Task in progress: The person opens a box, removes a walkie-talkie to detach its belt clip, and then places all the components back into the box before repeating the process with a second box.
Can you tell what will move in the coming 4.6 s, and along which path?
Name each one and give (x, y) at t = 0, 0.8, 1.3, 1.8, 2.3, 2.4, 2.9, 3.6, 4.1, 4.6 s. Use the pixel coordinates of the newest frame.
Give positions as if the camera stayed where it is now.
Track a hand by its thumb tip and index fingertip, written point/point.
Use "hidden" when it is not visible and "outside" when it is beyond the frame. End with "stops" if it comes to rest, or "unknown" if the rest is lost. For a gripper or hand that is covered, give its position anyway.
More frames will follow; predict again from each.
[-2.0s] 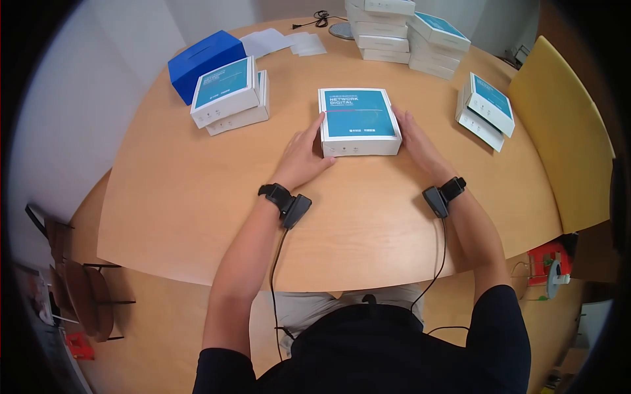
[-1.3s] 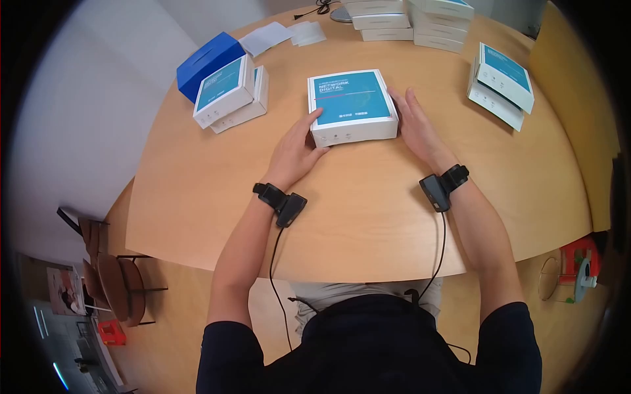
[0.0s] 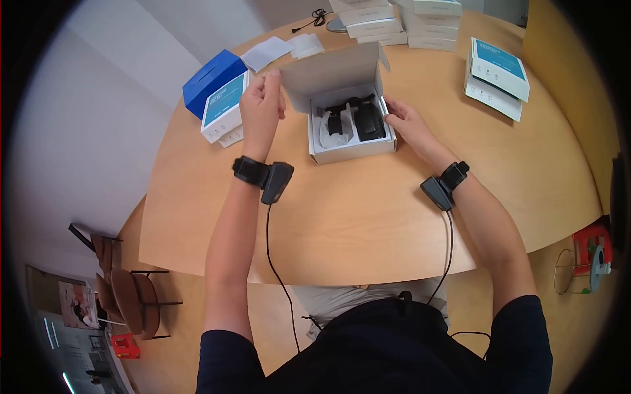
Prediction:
white cardboard box with teal lid: (351, 124) (355, 134) stops
small black power adapter: (335, 124) (335, 124) (335, 124) (335, 124) (335, 124) (335, 124) (335, 124) (335, 124) (335, 124) (333, 140)
left hand: (276, 72)/(283, 90) (316, 115)/(303, 91) (321, 139)/(313, 111) (321, 140)/(316, 112) unknown
right hand: (384, 113)/(377, 94) (391, 125)/(384, 105) (391, 130)/(385, 105) (389, 126)/(386, 105) (389, 126)/(385, 106) (390, 126)/(386, 105) (391, 127)/(386, 106) (391, 131)/(387, 110) (382, 112)/(376, 100) (340, 150)/(331, 132)

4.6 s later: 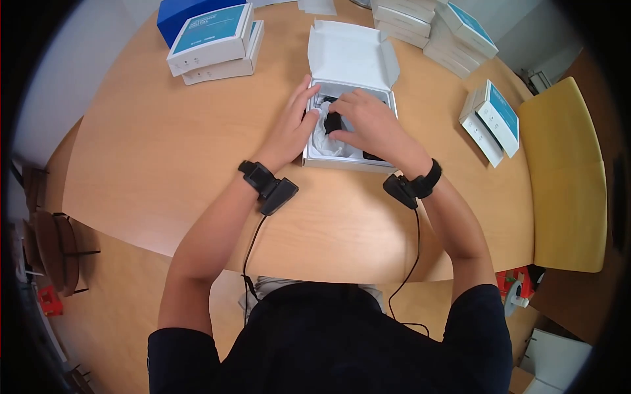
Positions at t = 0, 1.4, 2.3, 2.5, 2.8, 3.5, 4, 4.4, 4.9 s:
small black power adapter: (333, 122) (430, 122) stops
coiled black USB cable: (348, 101) (348, 101) (348, 101) (348, 101) (346, 102) (404, 66) (416, 103) stops
right hand: (336, 135)/(334, 112) (430, 111)/(436, 96) (378, 96)/(371, 92) (395, 95)/(388, 90) (367, 102)/(361, 97) (420, 81)/(419, 80) (423, 111)/(429, 112) (385, 104)/(388, 103) (385, 97)/(387, 96)

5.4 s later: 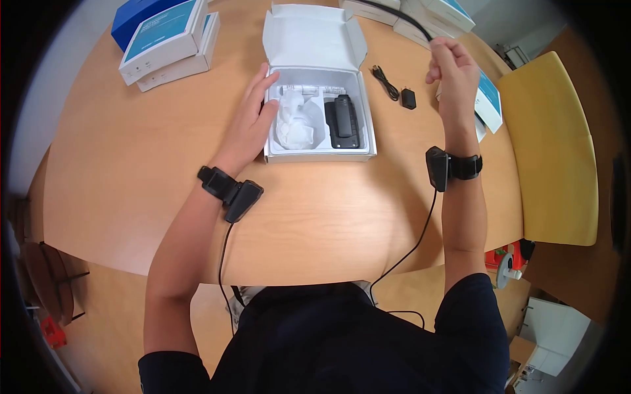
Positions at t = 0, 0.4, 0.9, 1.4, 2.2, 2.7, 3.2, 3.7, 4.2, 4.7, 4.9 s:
black wrist strap: (402, 16) (392, 72) stops
black walkie-talkie: (342, 122) (342, 122) (342, 122) (343, 122) (329, 65) (296, 25) (278, 32) (283, 34) (285, 36) (316, 40) (315, 37)
black back cover with belt clip: (343, 118) (343, 118) (344, 121) (345, 123) (329, 70) (297, 31) (269, 33) (277, 38) (281, 40) (323, 45) (326, 48)
right hand: (431, 43)/(427, 42) (412, 87)/(413, 90) (348, 110)/(352, 96) (345, 109)/(348, 97) (363, 24)/(341, 18) (333, 53)/(317, 56) (311, 74)/(308, 75) (309, 74)/(306, 72) (312, 75)/(305, 74) (317, 65)/(340, 22) (319, 68)/(341, 31)

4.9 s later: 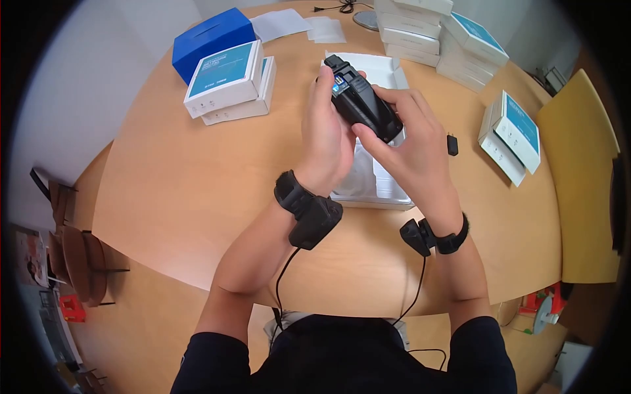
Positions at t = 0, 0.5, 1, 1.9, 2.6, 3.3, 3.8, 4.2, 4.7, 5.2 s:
black walkie-talkie: (359, 97) (309, 70) (359, 72) (381, 96) (389, 102) (394, 102) (453, 96) (456, 100) (431, 147) (386, 169)
black back cover with belt clip: (369, 107) (400, 102) (381, 102) (383, 114) (391, 102) (401, 103) (465, 92) (468, 97) (437, 143) (390, 164)
left hand: (315, 66)/(354, 70) (274, 58)/(309, 44) (324, 54)/(339, 31) (413, 107)/(388, 58) (423, 121)/(404, 80) (389, 67)/(413, 79) (340, 113)/(335, 92) (327, 148)/(322, 119) stops
right hand: (362, 129)/(378, 95) (395, 124)/(401, 90) (371, 122)/(392, 81) (359, 169)/(402, 48) (365, 148)/(397, 70) (380, 142)/(424, 53) (496, 102)/(447, 60) (489, 107)/(450, 67) (444, 150)/(426, 120) (382, 193)/(390, 141)

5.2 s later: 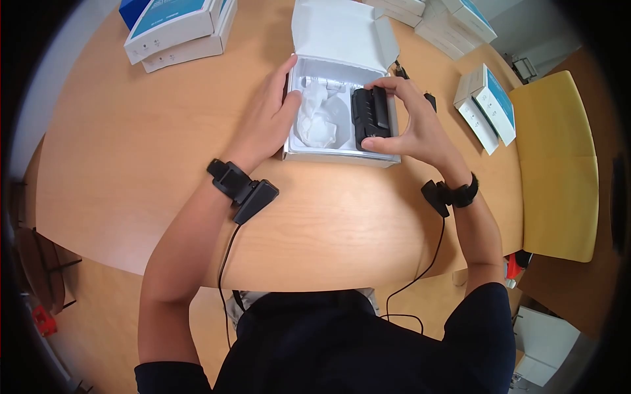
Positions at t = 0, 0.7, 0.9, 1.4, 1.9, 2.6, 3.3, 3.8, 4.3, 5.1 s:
black walkie-talkie: (372, 118) (379, 117) (379, 118) (384, 121) (382, 125) (390, 126) (396, 128) (462, 113) (443, 136) (429, 134)
black back cover with belt clip: (377, 113) (376, 120) (376, 122) (375, 125) (374, 129) (377, 126) (380, 124) (446, 107) (434, 134) (431, 132)
right hand: (366, 145)/(377, 88) (364, 149)/(357, 100) (366, 157)/(358, 107) (367, 145)/(358, 104) (362, 147)/(356, 104) (362, 146)/(362, 98) (370, 148)/(375, 102) (440, 113)/(451, 84) (432, 138)/(435, 112) (433, 108)/(430, 91)

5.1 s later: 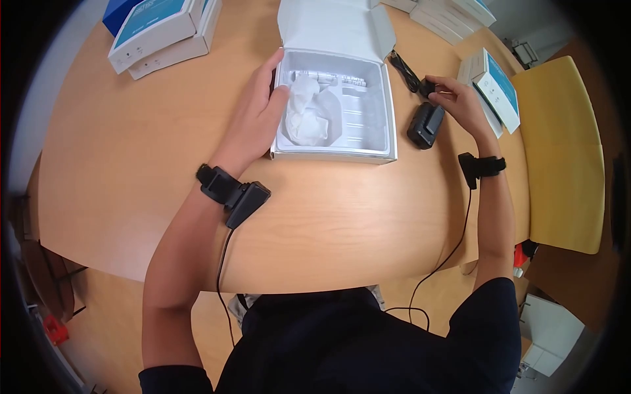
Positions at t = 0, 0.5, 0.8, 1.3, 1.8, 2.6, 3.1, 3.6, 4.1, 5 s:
small black power adapter: (427, 89) (338, 101) (310, 124) (316, 123) stops
coiled black USB cable: (405, 73) (405, 73) (405, 73) (405, 73) (405, 73) (405, 73) (405, 73) (405, 73) (419, 38) (326, 73)
black wrist strap: (406, 68) (406, 68) (406, 68) (409, 72) (411, 75) (364, 29) (324, 80) (351, 81) stops
right hand: (432, 95)/(429, 78) (354, 116)/(355, 96) (321, 129)/(316, 120) (359, 87)/(355, 82) (414, 73)/(419, 77) (402, 50)/(402, 46) (346, 76)/(338, 74) (405, 63)/(414, 64) (420, 45)/(421, 42) (412, 117)/(424, 75)

